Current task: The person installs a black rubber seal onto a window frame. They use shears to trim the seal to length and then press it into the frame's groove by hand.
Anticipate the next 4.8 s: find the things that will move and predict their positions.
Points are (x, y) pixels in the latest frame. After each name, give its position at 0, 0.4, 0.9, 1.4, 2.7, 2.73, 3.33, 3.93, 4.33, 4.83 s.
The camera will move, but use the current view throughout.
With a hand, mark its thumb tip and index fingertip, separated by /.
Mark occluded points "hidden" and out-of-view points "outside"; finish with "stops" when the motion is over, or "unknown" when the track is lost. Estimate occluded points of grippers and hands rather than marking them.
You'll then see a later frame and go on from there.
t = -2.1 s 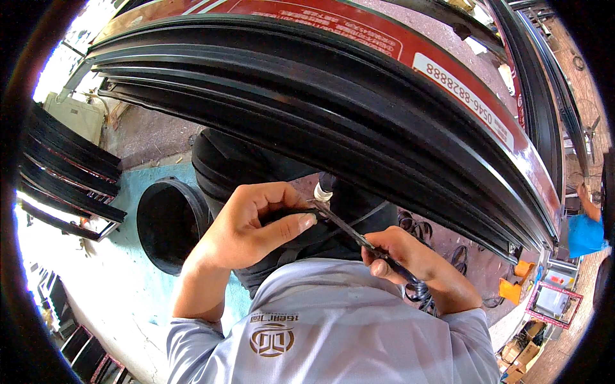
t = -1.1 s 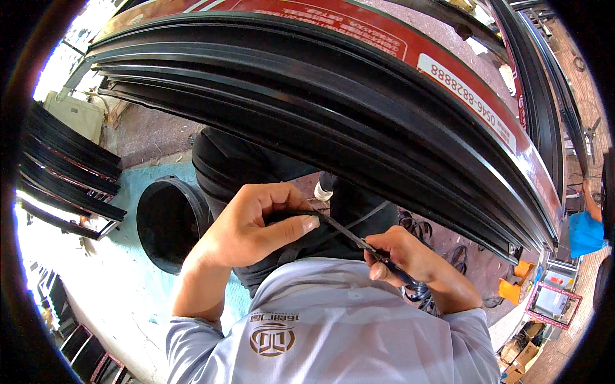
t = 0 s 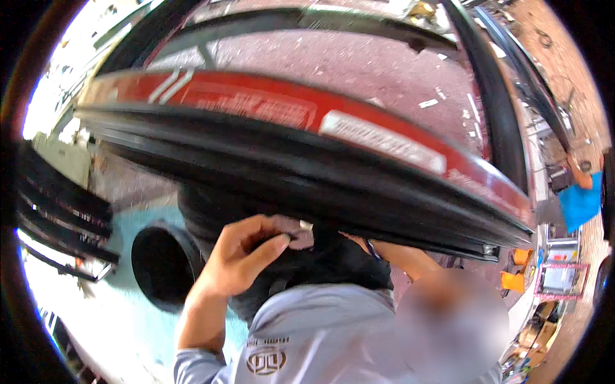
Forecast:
black-handled metal shears: (372, 250) (386, 114) (393, 88) (408, 73) stops
black rubber seal strip: (279, 236) (284, 239) (299, 253) (291, 252) (388, 308) (387, 307) (392, 291) (399, 287) (402, 282) (410, 279)
left hand: (288, 240)/(289, 238) (288, 245)/(290, 245) (307, 257)/(310, 251) (287, 258)/(293, 257) (501, 255)/(528, 242) (499, 256)/(526, 244) (488, 242)/(510, 228) (499, 246)/(526, 176) (496, 247)/(528, 194) (508, 244)/(536, 186)
right hand: (348, 223)/(355, 229) (368, 126)/(372, 122) (373, 102)/(380, 101) (343, 164)/(351, 141) (388, 305)/(389, 289) (388, 303)/(388, 287) (385, 292)/(384, 278) (384, 290)/(382, 276) (386, 287)/(384, 274) (388, 283)/(387, 269)

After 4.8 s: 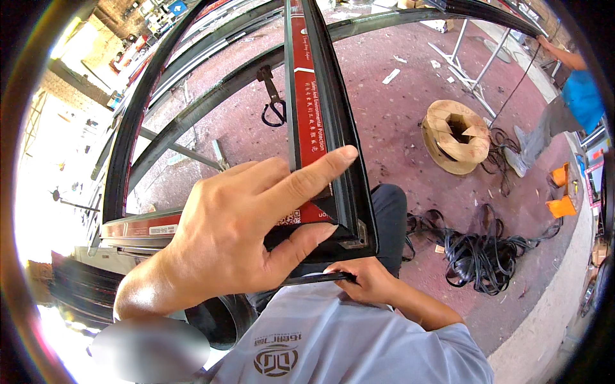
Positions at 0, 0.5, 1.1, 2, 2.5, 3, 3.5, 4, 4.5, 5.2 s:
black rubber seal strip: (309, 279) (310, 277) (306, 276) (311, 262) (314, 263) (282, 267) stops
left hand: (325, 235)/(339, 146) (313, 247)/(275, 185) (317, 244)/(283, 191) (296, 250)/(272, 195) (295, 249)/(271, 197) (267, 250)/(244, 197) (269, 255)/(239, 205) (272, 253)/(242, 203) (272, 249)/(243, 203) (266, 241)/(238, 199)
right hand: (335, 283)/(328, 270) (334, 280)/(328, 269) (332, 280)/(326, 268) (336, 258)/(331, 250) (352, 250)/(353, 239) (328, 196)/(321, 174) (308, 222)/(302, 201) (306, 221)/(302, 213) (307, 227)/(302, 217) (324, 229)/(309, 196)

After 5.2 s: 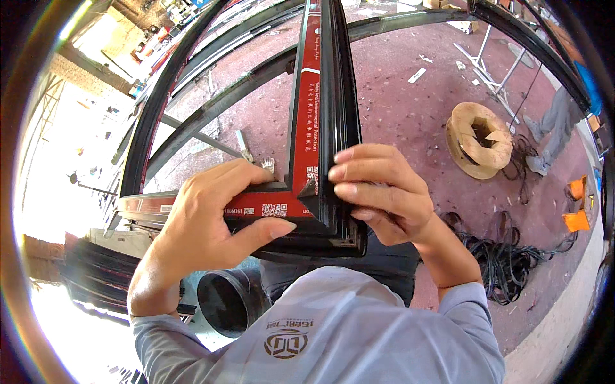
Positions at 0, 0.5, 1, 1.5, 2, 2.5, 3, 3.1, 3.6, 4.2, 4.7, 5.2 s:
black rubber seal strip: (300, 259) (300, 259) (300, 259) (300, 259) (300, 259) (300, 259) (300, 259) (300, 259) (300, 259) (300, 259) (300, 259) (270, 266)
left hand: (290, 230)/(263, 186) (281, 231)/(250, 191) (284, 235)/(248, 195) (283, 235)/(247, 193) (295, 239)/(257, 184) (293, 237)/(257, 182) (290, 234)/(255, 183) (291, 234)/(256, 184) (298, 232)/(260, 184) (277, 239)/(257, 190) (246, 232)/(247, 228) (228, 247)/(234, 230)
right hand: (348, 221)/(336, 187) (321, 253)/(324, 161) (329, 237)/(327, 161) (319, 246)/(326, 168) (334, 234)/(340, 222) (339, 233)/(341, 227) (336, 227)/(348, 223) (335, 227)/(348, 222) (340, 226)/(350, 223) (379, 215)/(376, 208) (374, 223)/(375, 217) (354, 235)/(359, 228)

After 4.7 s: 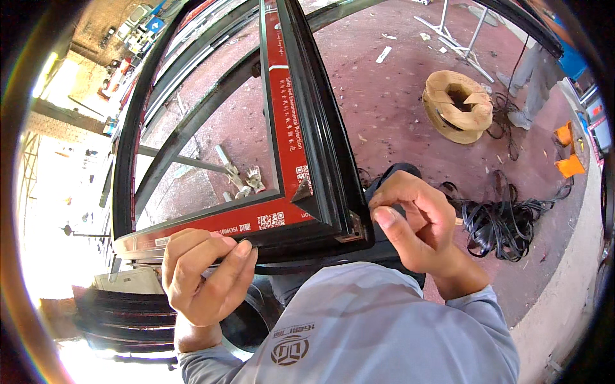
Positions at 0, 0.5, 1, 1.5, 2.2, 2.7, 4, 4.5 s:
black rubber seal strip: (293, 267) (280, 279) (307, 313) (295, 295) (141, 236) (235, 208) (268, 207) (247, 206)
left hand: (247, 249)/(246, 246) (232, 269)/(234, 251) (274, 325)/(270, 327) (253, 304)/(260, 285) (151, 203)/(189, 207) (206, 204)/(214, 204) (246, 215)/(237, 195) (248, 215)/(231, 195)
right hand: (375, 212)/(375, 207) (357, 229)/(362, 221) (352, 227)/(358, 220) (355, 232)/(369, 219) (363, 229)/(369, 216) (397, 232)/(383, 221) (388, 224)/(379, 218) (391, 217)/(347, 194)

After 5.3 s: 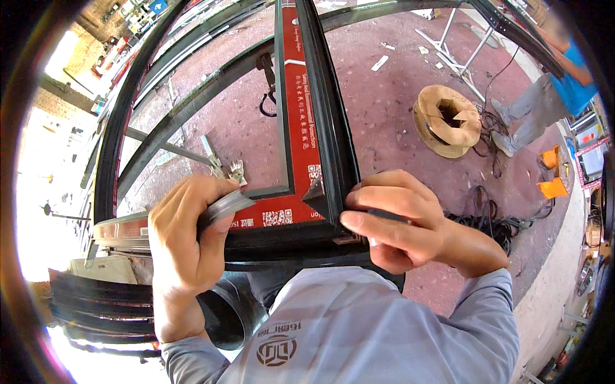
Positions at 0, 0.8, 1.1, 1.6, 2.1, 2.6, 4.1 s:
black-handled metal shears: (269, 90) (255, 106) (268, 95) (284, 131) (311, 190) (349, 273) (357, 271)
black rubber seal strip: (226, 206) (218, 301) (245, 276) (251, 275) (282, 276) (284, 263) (277, 277)
left hand: (235, 207)/(224, 190) (185, 309)/(233, 295) (240, 288)/(255, 278) (258, 275)/(265, 264) (301, 268)/(304, 255) stops
right hand: (374, 226)/(348, 210) (282, 127)/(284, 111) (274, 138)/(275, 124) (280, 167)/(281, 153) (353, 222)/(348, 215) (355, 280)/(362, 260) (362, 276)/(370, 254)

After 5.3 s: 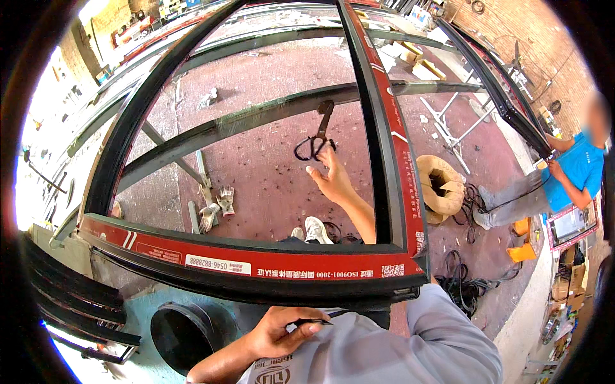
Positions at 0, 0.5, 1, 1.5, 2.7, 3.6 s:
black rubber seal strip: (309, 322) (317, 329) (351, 329) (351, 330) (345, 318) (336, 308)
left hand: (319, 325)/(325, 317) (301, 354)/(299, 337) (379, 291)/(383, 283) (388, 283)/(381, 264) (378, 285)/(357, 240) (368, 282)/(342, 241)
right hand: (310, 169)/(330, 143) (339, 324)/(321, 313) (366, 328)/(358, 318) (355, 329)/(349, 320) (355, 320)/(347, 312) (346, 311)/(340, 301)

